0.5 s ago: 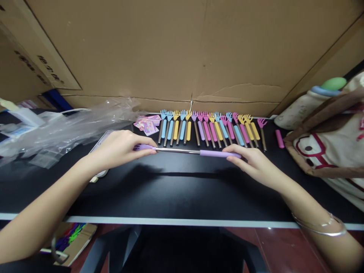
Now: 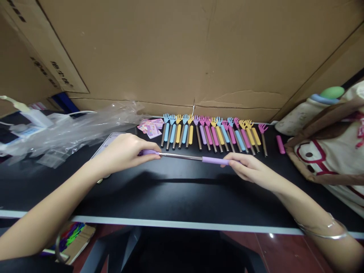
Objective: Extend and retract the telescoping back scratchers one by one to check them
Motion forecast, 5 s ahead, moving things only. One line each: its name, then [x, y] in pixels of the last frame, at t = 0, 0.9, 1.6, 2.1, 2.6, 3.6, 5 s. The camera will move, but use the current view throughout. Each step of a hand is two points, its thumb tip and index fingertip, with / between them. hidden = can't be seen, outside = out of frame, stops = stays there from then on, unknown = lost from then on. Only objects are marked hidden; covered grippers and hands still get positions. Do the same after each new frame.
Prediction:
left hand: [160, 155]/[156, 154] [161, 154]/[159, 151] [162, 155]/[157, 154] [162, 155]/[160, 155] [165, 157]/[162, 156] [166, 159]/[164, 158] [164, 156]/[164, 152]
right hand: [227, 161]/[223, 168] [229, 158]/[225, 160] [223, 162]/[219, 162] [221, 163]/[219, 173] [222, 163]/[220, 163] [218, 166]/[217, 175] [225, 160]/[227, 165]

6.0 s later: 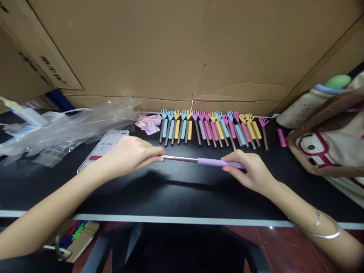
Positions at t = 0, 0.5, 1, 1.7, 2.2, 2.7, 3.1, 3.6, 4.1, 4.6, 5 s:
purple telescoping back scratcher: [189, 159] [189, 159] [188, 161] [189, 159] [188, 159] [190, 154] [189, 156] [187, 153] [186, 153] [187, 155] [189, 152]
left hand: [164, 158]/[159, 156] [163, 157]/[159, 155] [166, 159]/[159, 157] [167, 160]/[161, 157] [167, 159]/[161, 160] [168, 155]/[163, 153] [170, 156]/[164, 154] [165, 153]/[160, 152] [165, 152]/[164, 149] stops
right hand: [222, 166]/[223, 163] [220, 163]/[221, 163] [218, 161]/[220, 165] [218, 164]/[220, 160] [218, 160]/[218, 157] [217, 155]/[216, 154] [216, 154]/[215, 156] [217, 158]/[216, 156] [217, 157]/[215, 159] [215, 158]/[213, 164] [222, 154]/[220, 159]

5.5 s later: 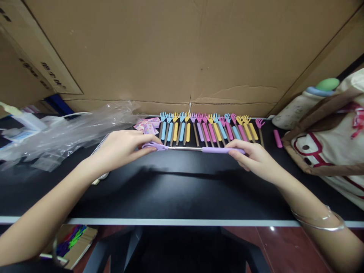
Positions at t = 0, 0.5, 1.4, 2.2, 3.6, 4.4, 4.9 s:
purple telescoping back scratcher: [193, 149] [190, 152] [191, 152] [192, 153] [187, 157] stops
left hand: [156, 147]/[158, 144] [155, 150]/[157, 148] [158, 151]/[159, 148] [158, 149]/[159, 148] [167, 155]/[164, 155] [168, 159]/[169, 157] [168, 160]/[170, 159]
right hand: [227, 151]/[225, 154] [221, 152]/[221, 159] [223, 154]/[221, 155] [222, 154]/[222, 157] [214, 161]/[215, 162] [215, 163]/[216, 160] [215, 163]/[212, 159]

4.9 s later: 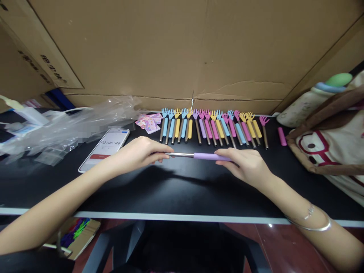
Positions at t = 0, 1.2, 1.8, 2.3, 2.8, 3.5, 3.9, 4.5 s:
purple telescoping back scratcher: [191, 155] [194, 159] stops
left hand: [170, 156]/[172, 156] [165, 158]/[167, 157] [161, 166]/[164, 155] [157, 166]/[161, 153] [150, 170]/[153, 156] [159, 181]/[161, 156] unknown
right hand: [217, 160]/[215, 156] [218, 160]/[220, 159] [229, 163]/[227, 160] [238, 170]/[231, 162] [236, 180]/[231, 161] stops

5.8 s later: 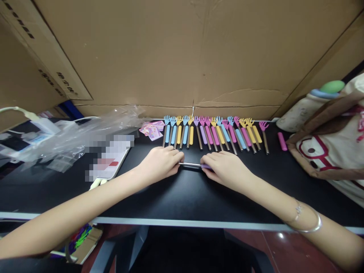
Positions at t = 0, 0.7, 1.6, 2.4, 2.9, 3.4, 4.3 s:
purple telescoping back scratcher: [195, 165] [207, 154] [209, 151] [203, 156] [199, 144] [201, 150] [200, 151]
left hand: [177, 162]/[178, 161] [116, 147]/[121, 149] [102, 140]/[104, 142] [148, 151]/[145, 155] [90, 137]/[89, 136] [147, 148]/[145, 150] [154, 145]/[155, 146]
right hand: [204, 165]/[206, 165] [289, 156]/[283, 153] unknown

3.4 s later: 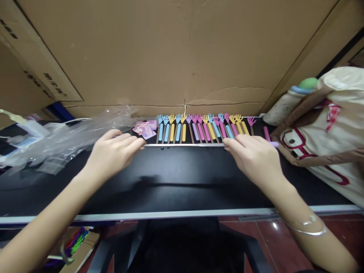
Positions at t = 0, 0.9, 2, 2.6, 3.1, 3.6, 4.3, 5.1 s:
purple telescoping back scratcher: [192, 145] [191, 145] [186, 129] [203, 163] [196, 148] [186, 139] [187, 143] [196, 152]
left hand: [140, 145]/[138, 147] [147, 141]/[148, 142] [98, 126]/[96, 131] [176, 157]/[173, 164] [139, 146]/[144, 143] [86, 135]/[84, 137] [129, 140]/[129, 140] [157, 149]/[149, 152]
right hand: [228, 144]/[227, 145] [218, 145]/[218, 144] [263, 134]/[266, 133] [201, 159]/[208, 163] [228, 150]/[230, 148] [270, 140]/[271, 139] [236, 147]/[242, 147] [217, 150]/[220, 152]

